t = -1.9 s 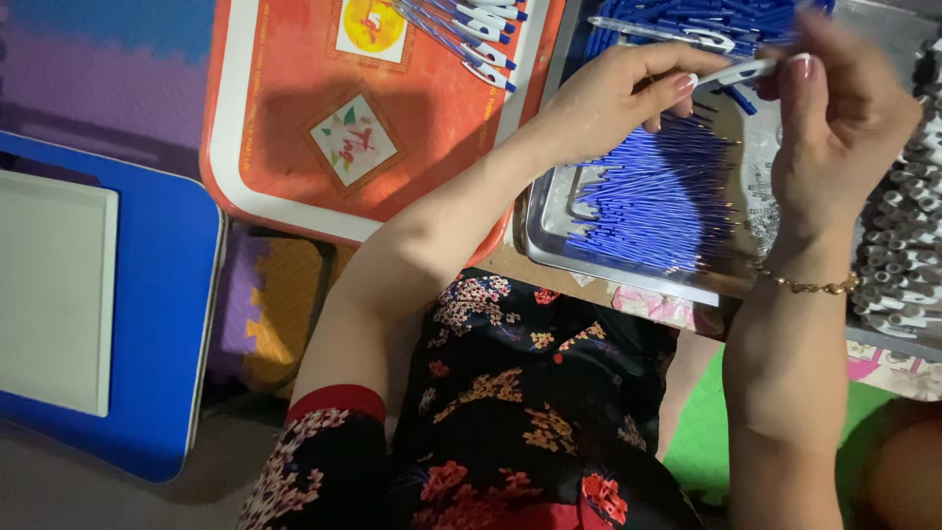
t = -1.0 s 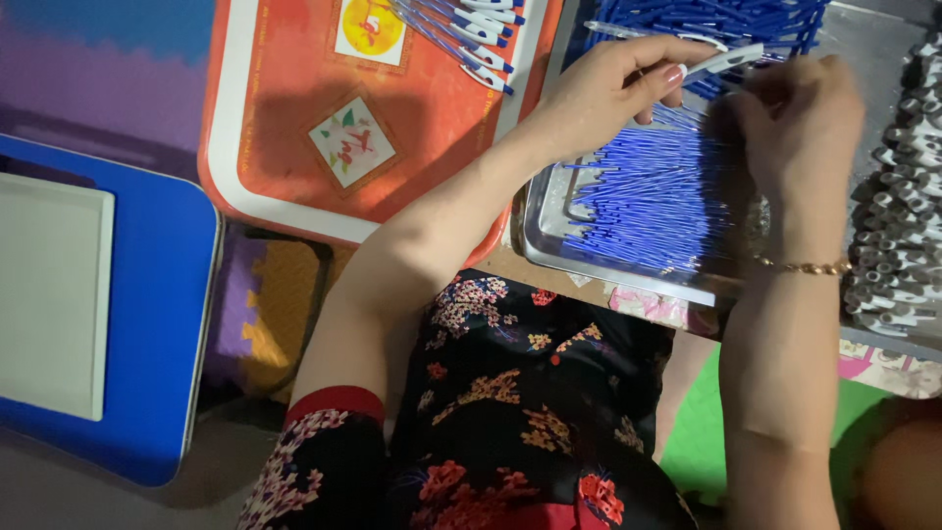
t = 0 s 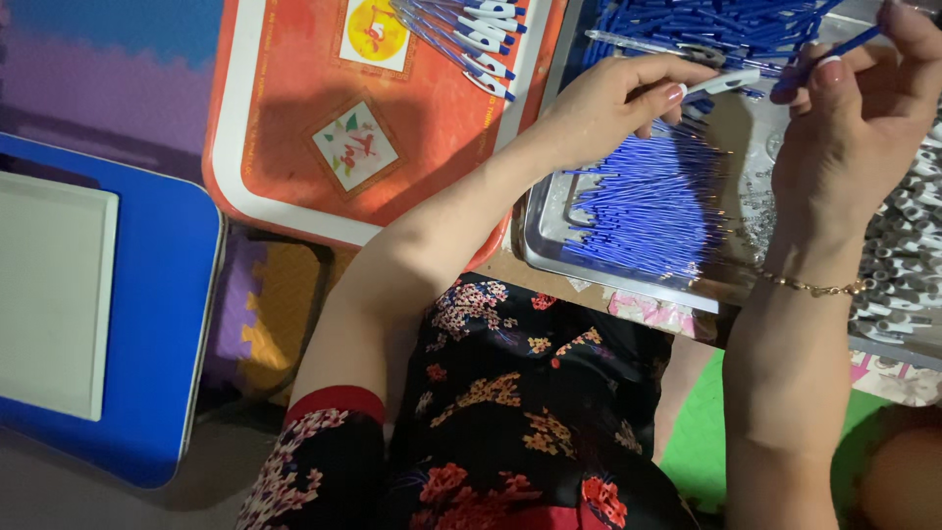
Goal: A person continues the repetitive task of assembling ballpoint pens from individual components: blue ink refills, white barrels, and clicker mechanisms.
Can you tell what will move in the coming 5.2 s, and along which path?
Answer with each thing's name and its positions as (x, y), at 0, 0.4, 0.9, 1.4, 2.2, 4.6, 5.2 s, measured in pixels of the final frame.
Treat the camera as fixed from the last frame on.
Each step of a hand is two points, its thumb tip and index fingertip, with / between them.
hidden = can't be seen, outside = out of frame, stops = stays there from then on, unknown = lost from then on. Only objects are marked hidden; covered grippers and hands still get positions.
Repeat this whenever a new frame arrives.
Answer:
clear pen barrel with white clip: (656, 46) (656, 46) (656, 46) (656, 46) (656, 46) (656, 46) (673, 57)
dark blue clicker plunger: (832, 54) (819, 57) (781, 69) (772, 72) hidden hidden hidden
left hand: (676, 90)/(713, 76) (675, 92)/(718, 78) (677, 99)/(719, 78) (672, 111)/(723, 79) (679, 114)/(728, 84) (639, 22)/outside (641, 60)/(678, 35)
right hand: (826, 67)/(888, 16) (822, 64)/(875, 28) (806, 61)/(824, 58) (789, 61)/(796, 66) (784, 67)/(783, 72) (781, 153)/(792, 152) (807, 94)/(804, 87)

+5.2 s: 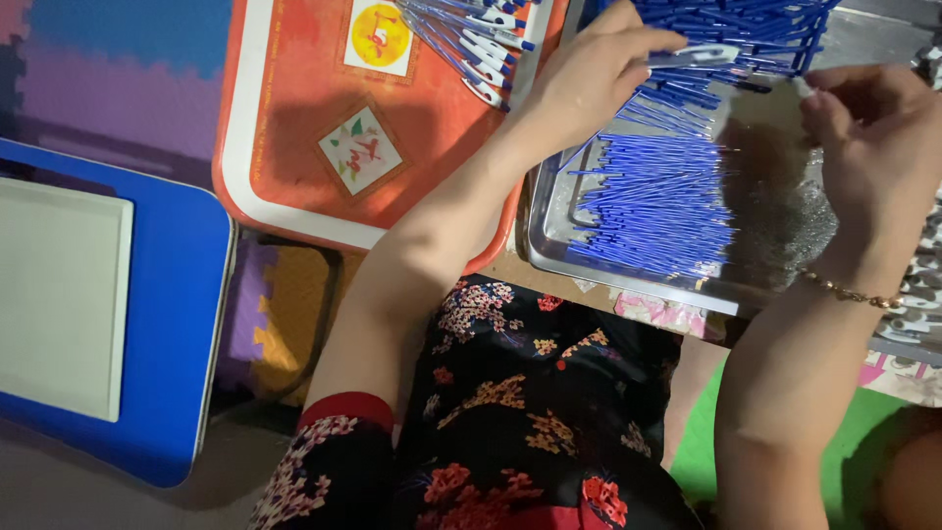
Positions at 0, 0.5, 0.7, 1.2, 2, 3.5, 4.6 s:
clear pen barrel with white clip: (674, 59) (643, 109) (653, 98) (695, 102) (698, 91) (704, 87) (695, 47)
left hand: (643, 62)/(681, 36) (622, 118)/(617, 89) (621, 97)/(610, 107) (680, 126)/(676, 115) (671, 101)/(701, 66) (690, 101)/(712, 73) (685, 62)/(706, 34)
right hand: (815, 92)/(812, 85) (765, 84)/(784, 93) (753, 93)/(779, 100) (803, 70)/(826, 64) (755, 86)/(768, 75) (764, 85)/(802, 69) (932, 59)/(907, 53)

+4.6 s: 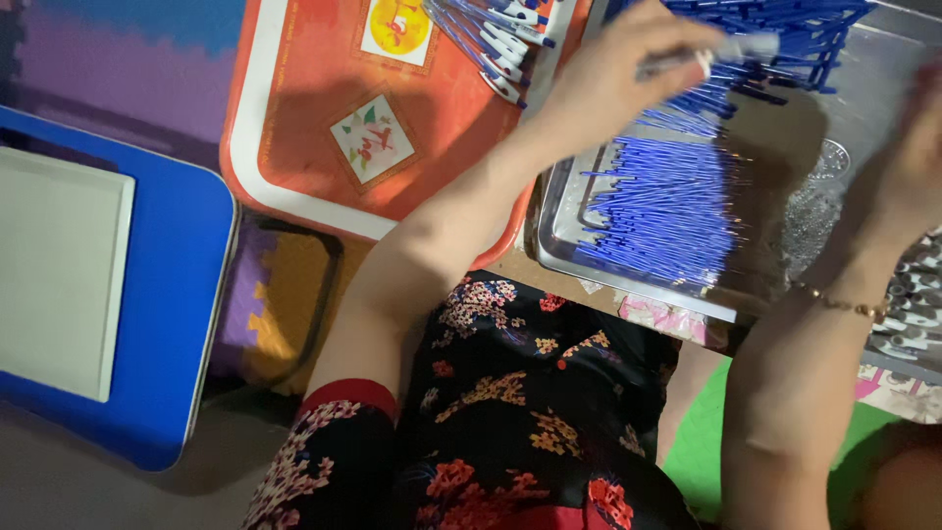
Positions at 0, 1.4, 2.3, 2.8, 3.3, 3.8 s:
clear pen barrel with white clip: (715, 53) (707, 62) (716, 82) (712, 88) (720, 87) (723, 93)
dark blue clicker plunger: hidden (814, 69) (796, 69) (773, 77) (772, 74) hidden
left hand: (701, 69)/(723, 41) (692, 78)/(714, 50) (699, 98)/(722, 70) (694, 102)/(719, 71) (700, 104)/(728, 73) (703, 110)/(734, 81)
right hand: (939, 78)/(915, 71) (818, 73)/(852, 34) (816, 64)/(836, 60) (799, 64)/(807, 73) (786, 69)/(788, 67) (774, 83)/(773, 75)

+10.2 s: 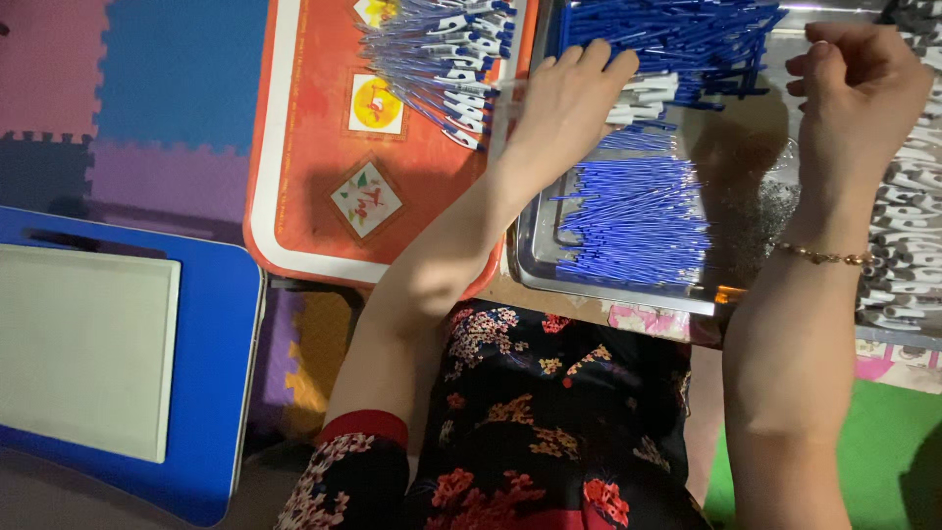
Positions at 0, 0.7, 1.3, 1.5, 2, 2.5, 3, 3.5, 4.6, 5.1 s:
bunch of white-clipped pen barrels: (618, 97) (619, 106) (599, 81) stops
clear pen barrel with white clip: hidden hidden hidden hidden hidden (635, 115) (635, 111) (625, 92) (624, 86) (645, 118)
thin blue ink refill: hidden hidden hidden hidden hidden hidden hidden hidden (724, 104) (774, 61)
left hand: (609, 128)/(622, 67) (596, 141)/(596, 108) (589, 116)/(576, 102) (590, 119)/(582, 100) (611, 110)/(611, 103) (625, 120)/(645, 98) (626, 118)/(645, 94) (611, 103)/(626, 80) (610, 104)/(626, 75) (633, 132)/(648, 110)
right hand: (825, 43)/(806, 34) (768, 99)/(771, 103) (759, 166)/(791, 158) (749, 176)/(767, 175) (742, 89)/(760, 66) (686, 86)/(708, 79) (679, 97)/(683, 88) (705, 137)/(721, 138) (706, 120)/(718, 112) (735, 88)/(749, 80)

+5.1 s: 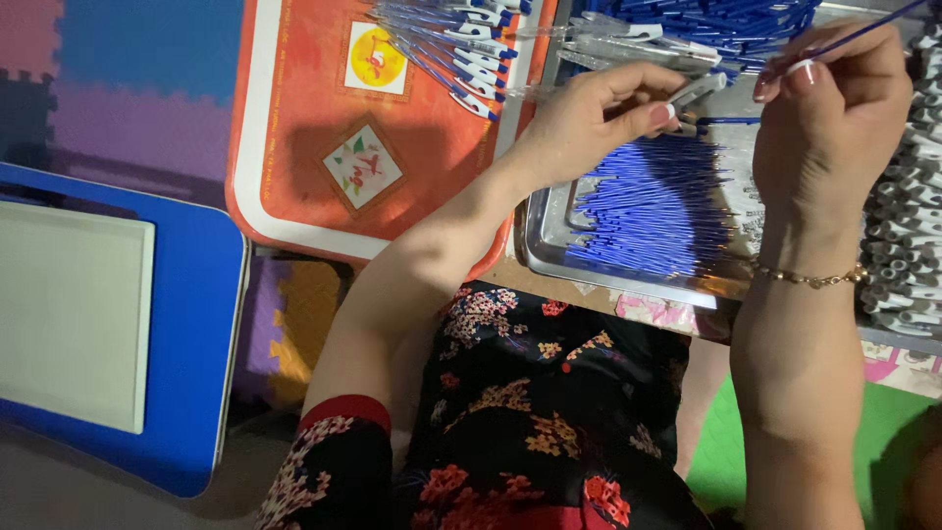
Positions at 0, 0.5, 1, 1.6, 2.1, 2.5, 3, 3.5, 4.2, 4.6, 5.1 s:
thin blue ink refill: (842, 41) (762, 55) (786, 37) (780, 66) (732, 79) hidden hidden hidden hidden hidden hidden
right hand: (794, 70)/(806, 61) (741, 66)/(777, 57) (741, 61)/(769, 67) (742, 79)/(769, 75) (754, 69)/(750, 50) (795, 185)/(809, 155) (794, 188)/(797, 177) (811, 179)/(827, 179) (822, 181)/(814, 162) (805, 124)/(817, 78) (734, 78)/(739, 70)

